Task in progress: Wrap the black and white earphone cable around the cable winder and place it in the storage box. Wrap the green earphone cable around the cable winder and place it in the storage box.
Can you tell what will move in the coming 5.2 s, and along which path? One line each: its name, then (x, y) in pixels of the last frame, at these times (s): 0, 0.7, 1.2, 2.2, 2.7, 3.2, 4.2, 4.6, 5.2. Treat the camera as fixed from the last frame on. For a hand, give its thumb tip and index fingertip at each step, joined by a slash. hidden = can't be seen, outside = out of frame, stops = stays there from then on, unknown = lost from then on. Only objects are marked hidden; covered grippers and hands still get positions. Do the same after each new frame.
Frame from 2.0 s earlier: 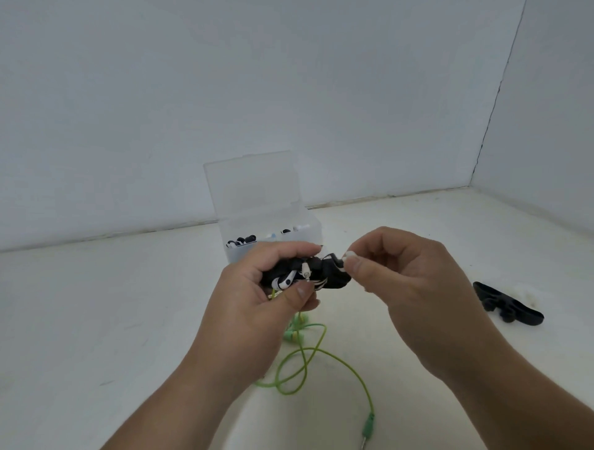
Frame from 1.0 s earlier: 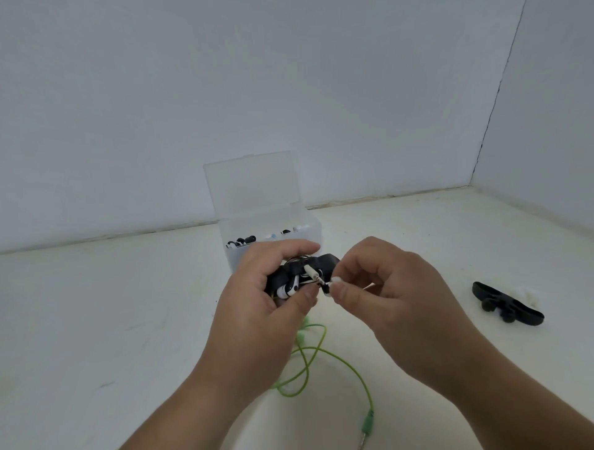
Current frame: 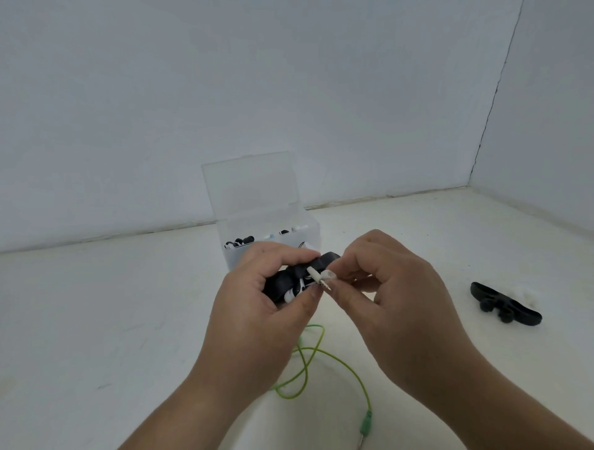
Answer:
black winder with black and white earphones: (301, 277) (304, 267) (329, 275) (282, 225) (277, 227) stops
green earphones: (312, 358) (312, 358) (312, 358) (312, 358) (312, 358) (322, 344) (395, 308) (342, 323) (362, 299)
yellow earphones: hidden hidden (182, 324) (182, 324) (182, 324) (264, 334) (168, 322) (171, 322) (198, 323)
left hand: (323, 291)/(327, 259) (312, 295)/(315, 243) (335, 313)/(323, 239) (265, 269)/(262, 265) (243, 262)/(243, 278) (300, 329)/(298, 295) (289, 301)/(281, 304) (263, 308)/(274, 318) (306, 343)/(331, 268)
right hand: (323, 279)/(327, 285) (359, 277)/(350, 250) (323, 274)/(326, 255) (288, 223)/(292, 211) (276, 190)/(281, 201) (355, 272)/(351, 288) (442, 243)/(426, 241) (315, 334)/(299, 294) (312, 335)/(296, 343)

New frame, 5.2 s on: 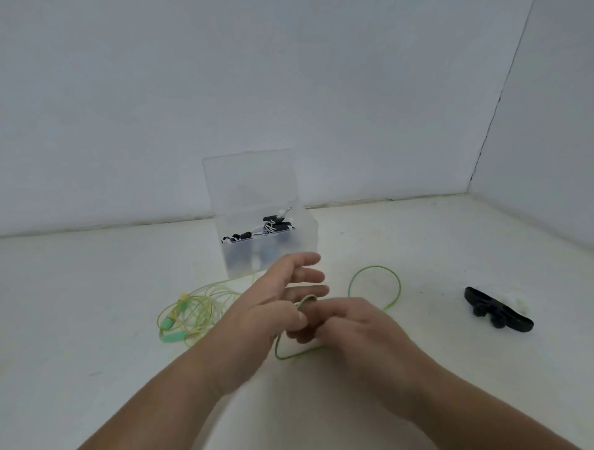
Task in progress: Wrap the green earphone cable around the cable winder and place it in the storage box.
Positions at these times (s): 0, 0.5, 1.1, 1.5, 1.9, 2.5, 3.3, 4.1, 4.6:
green earphones: (357, 297) (344, 340) (377, 311) (352, 317) (370, 332) (368, 343) (365, 336) (365, 335) (370, 333)
yellow earphones: (193, 314) (197, 313) (265, 295) (296, 322) (292, 284) (271, 329) (274, 327) (273, 323) (252, 323)
left hand: (300, 338)/(328, 266) (332, 313)/(334, 281) (269, 270)/(272, 289) (310, 283)/(314, 296) (290, 300)/(286, 269) (225, 273)/(236, 230) (281, 300)/(252, 285) (278, 263)/(291, 268) (266, 304)/(272, 273)
right hand: (306, 331)/(290, 338) (334, 277)/(339, 298) (437, 241)/(430, 255) (306, 316)/(310, 310) (387, 247)/(373, 261) (370, 258)/(371, 290) (396, 244)/(417, 273) (384, 244)/(404, 268) (422, 219)/(426, 247)

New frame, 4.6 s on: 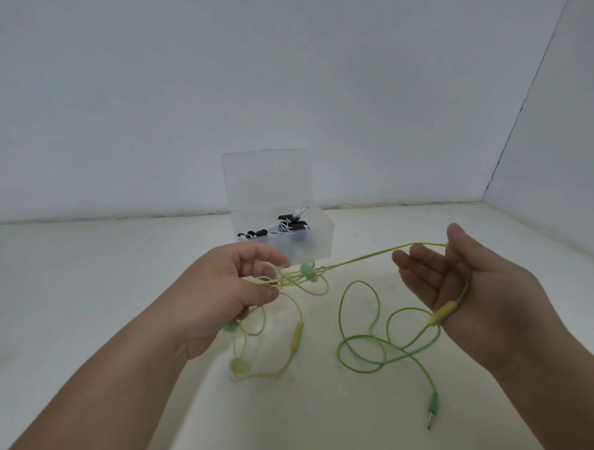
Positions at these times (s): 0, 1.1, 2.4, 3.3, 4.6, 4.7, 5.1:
green earphones: (382, 337) (380, 338) (383, 345) (378, 354) (377, 366) (379, 361) (410, 337)
yellow earphones: (271, 320) (280, 324) (277, 321) (266, 318) (200, 305) stops
black cable winder: (550, 332) (550, 332) (550, 332) (550, 332) (550, 332) (550, 332) (515, 325)
left hand: (285, 302)/(292, 272) (303, 259)/(312, 276) (283, 248)/(268, 272) (278, 246)/(256, 271) (366, 346)/(377, 290) (336, 287)/(339, 281) (294, 275)/(296, 286)
right hand: (447, 225)/(452, 253) (418, 249)/(438, 262) (388, 274)/(425, 295) (423, 237)/(449, 264) (358, 300)/(356, 332) (377, 285)/(383, 304) (494, 321)/(506, 318)

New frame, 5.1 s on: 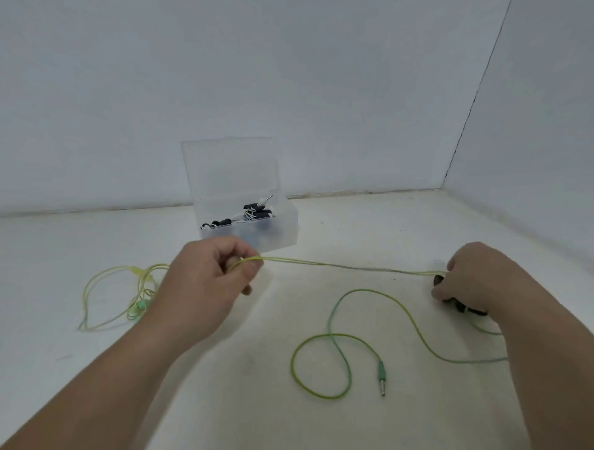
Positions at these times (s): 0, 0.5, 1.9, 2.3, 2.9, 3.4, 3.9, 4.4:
green earphones: (367, 315) (329, 326) (316, 335) (311, 332) (312, 329) (307, 332) (309, 335) (315, 331)
black cable winder: (459, 299) (358, 269) (221, 242) (246, 250) (280, 269) (293, 257) (304, 258) (300, 261)
left hand: (254, 262)/(255, 272) (268, 250)/(274, 297) (219, 234)/(213, 228) (241, 243)/(241, 229) (282, 277)/(282, 270) (314, 288)/(300, 265) (315, 283)/(304, 267) (301, 269)/(303, 269)
right hand: (443, 297)/(453, 294) (363, 249)/(359, 256) (358, 292)/(363, 294) (365, 372)/(350, 357) (307, 281)/(324, 296) (316, 269)/(313, 286) (309, 272)/(319, 304) (312, 275)/(308, 286)

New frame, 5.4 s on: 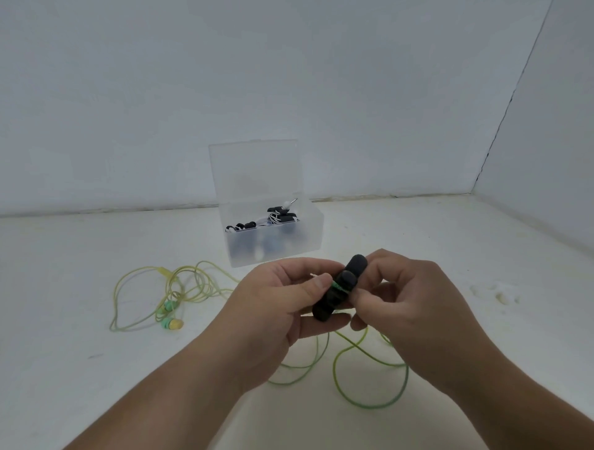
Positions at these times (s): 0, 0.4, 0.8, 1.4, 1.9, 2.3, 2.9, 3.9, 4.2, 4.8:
green earphones: (353, 350) (354, 350) (355, 349) (356, 350) (357, 350) (368, 322) (331, 332) (395, 330) (393, 340) (357, 331)
black cable winder: (340, 288) (350, 279) (346, 286) (346, 285) (338, 288) (331, 287) (326, 269) (354, 312) (336, 261) (247, 174)
left hand: (330, 285)/(347, 277) (358, 297)/(350, 276) (333, 283)/(354, 278) (348, 290)/(359, 292) (326, 283)/(341, 280) (320, 279)/(342, 275) (310, 266)/(324, 258) (345, 304)/(363, 297) (321, 262)/(345, 251) (228, 171)/(243, 165)
right hand: (350, 294)/(361, 313) (354, 292)/(361, 308) (354, 297)/(358, 311) (357, 300)/(362, 316) (340, 304)/(349, 321) (374, 282)/(377, 279) (326, 343)/(320, 359) (403, 255)/(392, 271) (361, 287)/(355, 314) (401, 268)/(389, 278)

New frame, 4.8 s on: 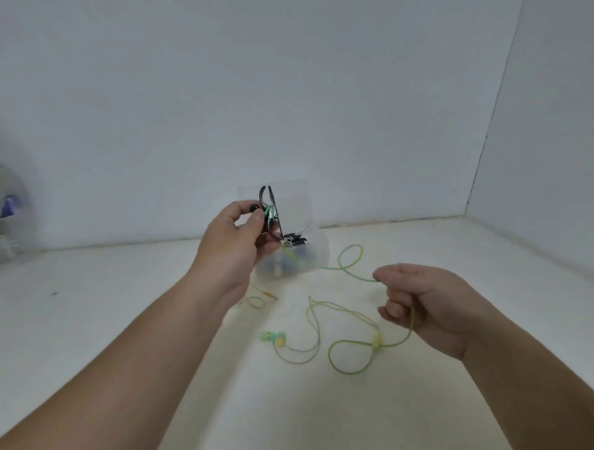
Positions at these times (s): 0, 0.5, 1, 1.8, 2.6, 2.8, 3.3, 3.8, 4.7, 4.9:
green earphones: (348, 320) (465, 314) (559, 87) (450, 272) (405, 281) (372, 323) (368, 296) (367, 272) (372, 309) (370, 308)
black cable winder: (269, 213) (197, 138) (133, 170) (281, 144) (325, 267) (332, 271) (348, 293) (335, 269) (353, 292) (350, 278)
left hand: (257, 212)/(267, 208) (178, 132)/(184, 133) (126, 168)/(136, 174) (265, 138)/(272, 139) (317, 268)/(322, 263) (326, 273)/(334, 264) (339, 289)/(350, 283) (326, 269)/(336, 261) (342, 289)/(354, 283) (344, 274)/(354, 271)
right hand: (377, 274)/(370, 282) (473, 198)/(480, 213) outside (446, 192)/(450, 191) (330, 295)/(333, 312) (345, 263)/(346, 280) (361, 250)/(358, 261) (345, 286)/(343, 304) (365, 261)/(364, 267) (363, 263)/(361, 276)

